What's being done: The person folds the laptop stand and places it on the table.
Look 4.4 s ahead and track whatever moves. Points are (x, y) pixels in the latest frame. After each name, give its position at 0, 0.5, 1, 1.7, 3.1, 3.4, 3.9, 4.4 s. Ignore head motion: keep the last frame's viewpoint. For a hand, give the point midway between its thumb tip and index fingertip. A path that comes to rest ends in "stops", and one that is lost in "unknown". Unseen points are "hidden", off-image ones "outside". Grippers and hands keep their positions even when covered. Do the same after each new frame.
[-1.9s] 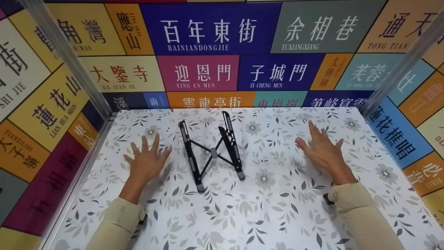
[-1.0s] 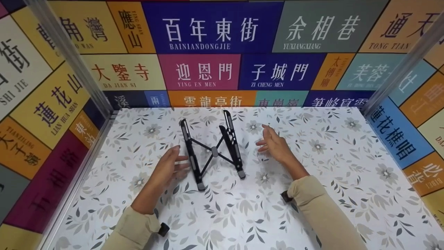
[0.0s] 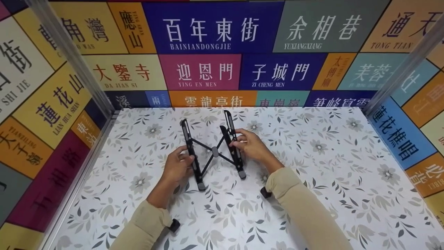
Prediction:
black folding laptop stand: (215, 151) (222, 151) (240, 153) (248, 153) (247, 152) (247, 151) (246, 148) (247, 146)
left hand: (199, 149) (205, 145) (221, 143) (229, 143) (230, 147) (231, 147) (235, 146) (240, 146)
right hand: (236, 134) (245, 137) (264, 140) (274, 142) (274, 147) (271, 147) (267, 146) (262, 146)

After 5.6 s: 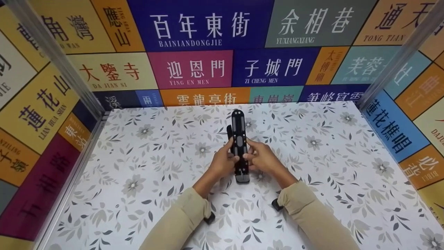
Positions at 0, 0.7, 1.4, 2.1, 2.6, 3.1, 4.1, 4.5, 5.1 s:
left hand: (240, 143) (240, 143) (244, 154) (244, 153) (245, 153) (239, 155) (229, 157) (225, 163) (219, 185)
right hand: (248, 143) (247, 143) (247, 122) (238, 108) (238, 109) (240, 109) (248, 116) (254, 113) (248, 139)

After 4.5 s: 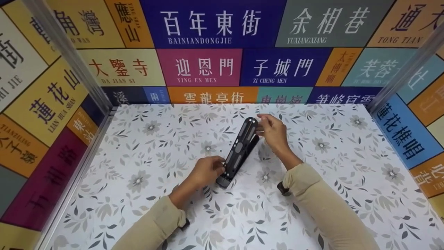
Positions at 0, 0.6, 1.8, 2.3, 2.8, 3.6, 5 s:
left hand: (230, 163) (224, 184) (222, 180) (217, 176) (211, 162) (210, 151) (210, 149)
right hand: (261, 114) (254, 139) (255, 143) (260, 147) (266, 152) (267, 166) (267, 165)

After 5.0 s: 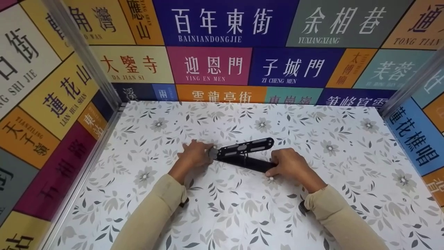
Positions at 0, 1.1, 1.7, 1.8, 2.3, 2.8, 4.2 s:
left hand: (216, 148) (237, 153) (237, 153) (238, 153) (238, 149) (238, 145) (244, 142)
right hand: (274, 166) (271, 159) (270, 162) (270, 163) (271, 166) (269, 170) (258, 178)

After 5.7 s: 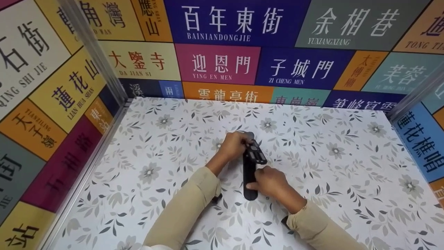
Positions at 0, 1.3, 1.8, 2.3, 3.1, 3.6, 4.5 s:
black folding laptop stand: (253, 153) (252, 151) (252, 149) (252, 148) (250, 162) (250, 166) (253, 165)
left hand: (251, 141) (247, 147) (250, 146) (252, 140) (250, 156) (248, 159) (254, 173)
right hand: (259, 181) (270, 147) (269, 144) (264, 141) (259, 154) (258, 157) (258, 175)

